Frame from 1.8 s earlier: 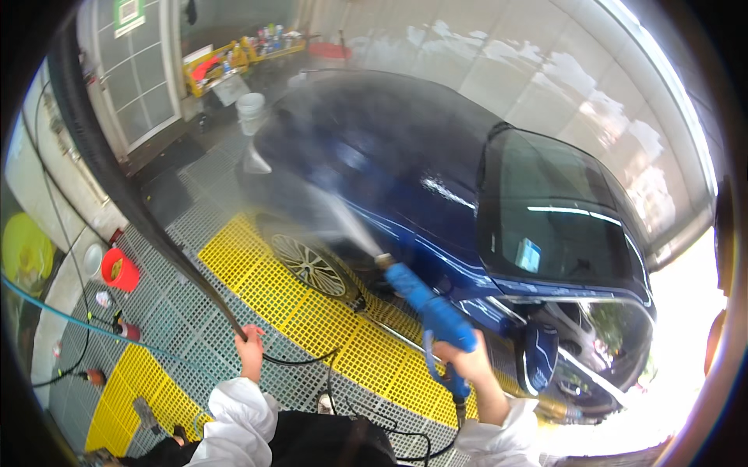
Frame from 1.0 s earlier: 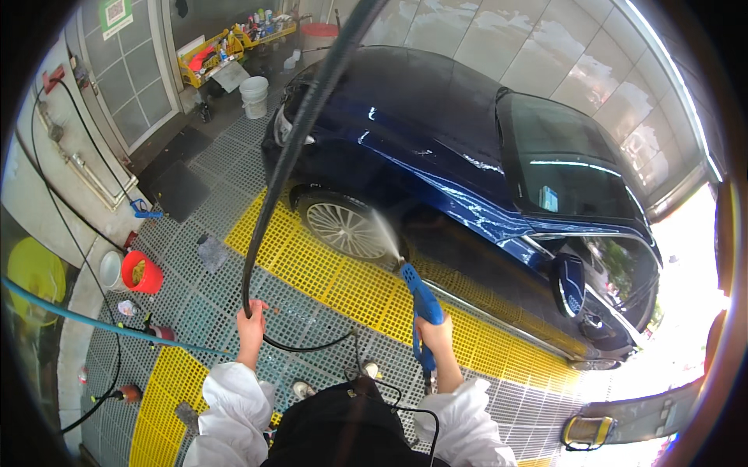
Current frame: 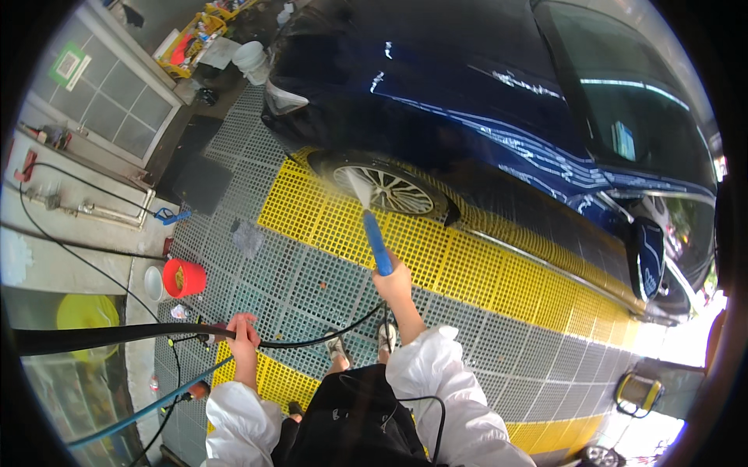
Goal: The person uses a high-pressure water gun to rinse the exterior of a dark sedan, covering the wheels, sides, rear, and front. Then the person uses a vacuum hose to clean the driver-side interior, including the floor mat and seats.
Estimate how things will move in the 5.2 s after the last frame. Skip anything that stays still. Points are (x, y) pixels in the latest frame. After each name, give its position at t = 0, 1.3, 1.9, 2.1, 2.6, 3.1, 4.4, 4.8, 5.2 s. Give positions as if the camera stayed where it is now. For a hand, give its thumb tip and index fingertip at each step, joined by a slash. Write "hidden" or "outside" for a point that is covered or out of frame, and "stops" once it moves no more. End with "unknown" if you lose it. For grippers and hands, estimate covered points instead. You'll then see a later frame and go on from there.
blue high-pressure water gun: (379, 248) (401, 291) (443, 280) (452, 279) (384, 237) (414, 262) (398, 272) (389, 265) (382, 245)
black pressure hose: (240, 336) (208, 306) (209, 305) (206, 304) (206, 305) (204, 311) (208, 310) (211, 308) (198, 320)
left hand: (238, 314)/(251, 320) (207, 283)/(219, 289) (208, 281)/(221, 289) (205, 279)/(217, 287) (204, 282)/(217, 290) (202, 287)/(214, 294) (205, 288)/(217, 295) (208, 286)/(221, 292) (191, 297)/(205, 303)
right hand: (378, 271)/(383, 252) (391, 309)/(404, 293) (433, 289)/(437, 287) (440, 285)/(442, 285) (382, 261)/(391, 239) (398, 275)/(411, 263) (387, 288)/(397, 275) (381, 279)/(387, 272) (376, 256)/(381, 253)

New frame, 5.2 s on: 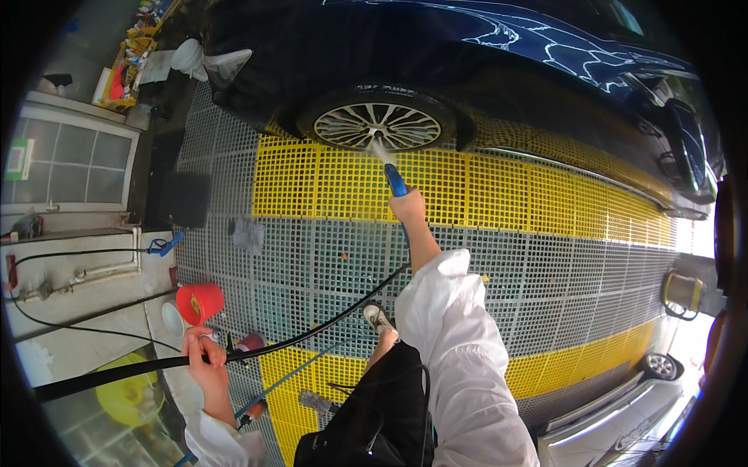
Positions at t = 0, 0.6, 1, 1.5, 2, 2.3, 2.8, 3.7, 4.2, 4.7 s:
blue high-pressure water gun: (397, 184) (404, 178) (424, 178) (398, 197) (455, 213) (440, 193) (418, 235) (383, 204) (364, 206) (305, 200)
black pressure hose: (205, 358) (205, 359) (210, 359) (223, 345) (228, 337) (223, 338) (147, 241) (129, 145) (126, 152) (127, 152)
left hand: (187, 333)/(205, 334) (186, 333)/(206, 333) (195, 332)/(212, 331) (211, 319)/(227, 322) (220, 311)/(236, 315) (214, 311)/(230, 312) (138, 221)/(149, 222) (131, 122)/(139, 127) (129, 128)/(137, 133) (129, 128)/(137, 135)
right hand: (395, 200)/(399, 196) (405, 193)/(410, 188) (425, 196)/(429, 187) (411, 225)/(410, 204) (452, 240)/(455, 230) (443, 227)/(443, 210) (410, 262)/(417, 255) (365, 211)/(375, 209) (352, 216)/(358, 215) (296, 221)/(309, 208)

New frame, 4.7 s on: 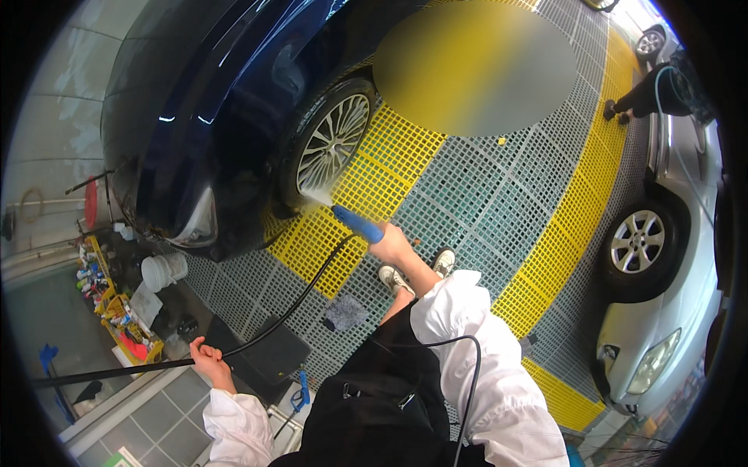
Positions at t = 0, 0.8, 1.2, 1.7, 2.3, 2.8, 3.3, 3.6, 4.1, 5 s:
blue high-pressure water gun: (360, 225) (372, 198) (391, 189) (385, 171) (378, 194) (534, 85) hidden hidden hidden hidden
black pressure hose: (207, 358) (204, 349) (204, 338) (203, 339) (210, 343) (237, 311) (269, 163) (350, 60) outside outside
left hand: (187, 343)/(199, 339) (185, 333)/(197, 328) (186, 322)/(197, 318) (187, 320)/(196, 316) (197, 321)/(204, 317) (222, 291)/(233, 289) (253, 144)/(270, 150) (330, 37)/(353, 48) outside outside
right hand: (373, 242)/(368, 227) (381, 226)/(376, 200) (394, 212)/(390, 195) (389, 193)/(387, 173) (387, 212)/(388, 203) (518, 125)/(523, 126) (627, 0)/(628, 4) unknown

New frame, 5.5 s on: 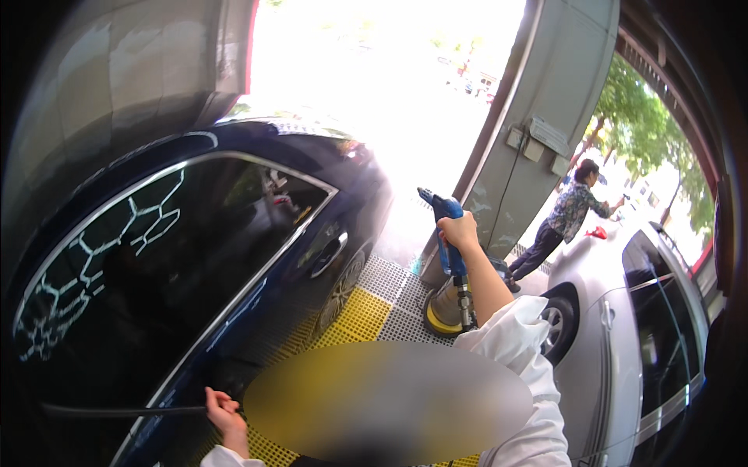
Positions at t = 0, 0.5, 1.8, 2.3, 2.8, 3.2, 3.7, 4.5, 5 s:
blue high-pressure water gun: (448, 214) (438, 138) (356, 82) (357, 87) (367, 106) (381, 108) (393, 121) (390, 148) (381, 124)
black pressure hose: (222, 409) (330, 255) (345, 109) (364, 100) (398, 131) (409, 130) (424, 157) (442, 163) (424, 150)
left hand: (204, 387)/(221, 400) (317, 241)/(329, 254) (337, 102)/(342, 107) (358, 95)/(362, 99) (393, 127)/(395, 129) (405, 127)/(406, 129) (420, 154)/(421, 156) (439, 161)/(439, 162) (422, 149)/(423, 150)
right hand: (445, 224)/(447, 228) (437, 146)/(436, 145) (360, 85)/(359, 86) (362, 89)/(359, 89) (370, 106)/(367, 106) (385, 110)/(383, 110) (395, 123)/(394, 124) (392, 149)/(392, 150) (384, 127)/(384, 127)

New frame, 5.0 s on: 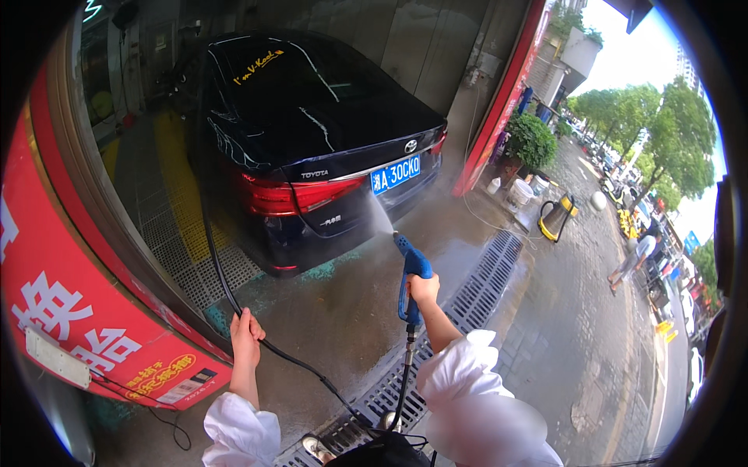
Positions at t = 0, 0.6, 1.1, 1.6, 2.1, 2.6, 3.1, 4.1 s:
blue high-pressure water gun: (415, 265) (523, 215) (506, 191) (508, 177) (486, 169) (464, 147) (455, 130) (412, 89)
black pressure hose: (248, 327) (376, 266) (444, 217) (454, 190) (461, 181) (468, 160) (471, 154) (419, 88)
left hand: (243, 309)/(246, 318) (370, 249)/(374, 260) (439, 209)/(442, 215) (449, 179)/(452, 185) (453, 172)/(458, 175) (459, 153)/(464, 156) (466, 150)/(471, 152) (416, 81)/(412, 79)
right hand: (409, 276)/(410, 278) (518, 226)/(518, 228) (507, 200)/(505, 197) (512, 184)/(507, 179) (492, 173)/(486, 170) (470, 150)/(466, 151) (462, 135)/(456, 132) (417, 94)/(413, 92)

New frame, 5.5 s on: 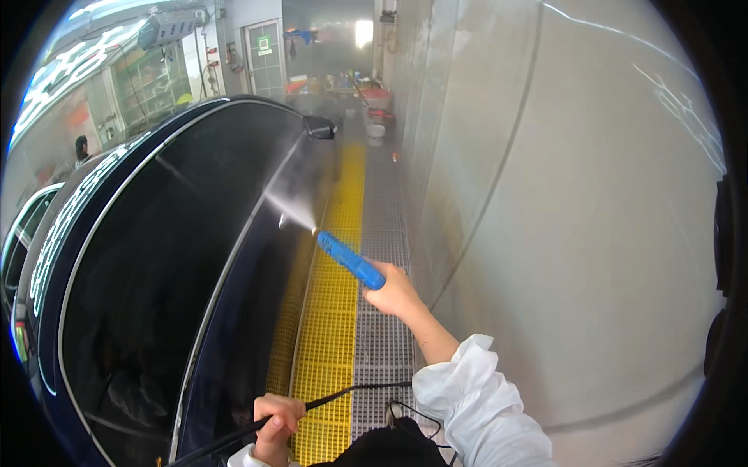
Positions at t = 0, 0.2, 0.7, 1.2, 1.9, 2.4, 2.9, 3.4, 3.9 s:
blue high-pressure water gun: (354, 263) (373, 188) (377, 94) (371, 79) (351, 71) (366, 66) (358, 66) (347, 60) (327, 64)
black pressure hose: (277, 416) (284, 319) (329, 143) (354, 95) (368, 80) (384, 77) (374, 71) (362, 74) (339, 69)
left hand: (274, 420)/(293, 430) (284, 317)/(300, 340) (332, 136)/(336, 155) (353, 89)/(359, 102) (368, 75)/(373, 84) (384, 72)/(386, 80) (380, 68)/(379, 72) (363, 73)/(360, 74) (337, 67)/(331, 70)
right hand: (373, 287)/(362, 257) (380, 205)/(375, 199) (380, 102)/(382, 104) (374, 82)/(375, 84) (360, 70)/(353, 71) (371, 67)/(364, 65) (363, 66)/(356, 65) (353, 61)/(345, 60) (332, 65)/(325, 64)

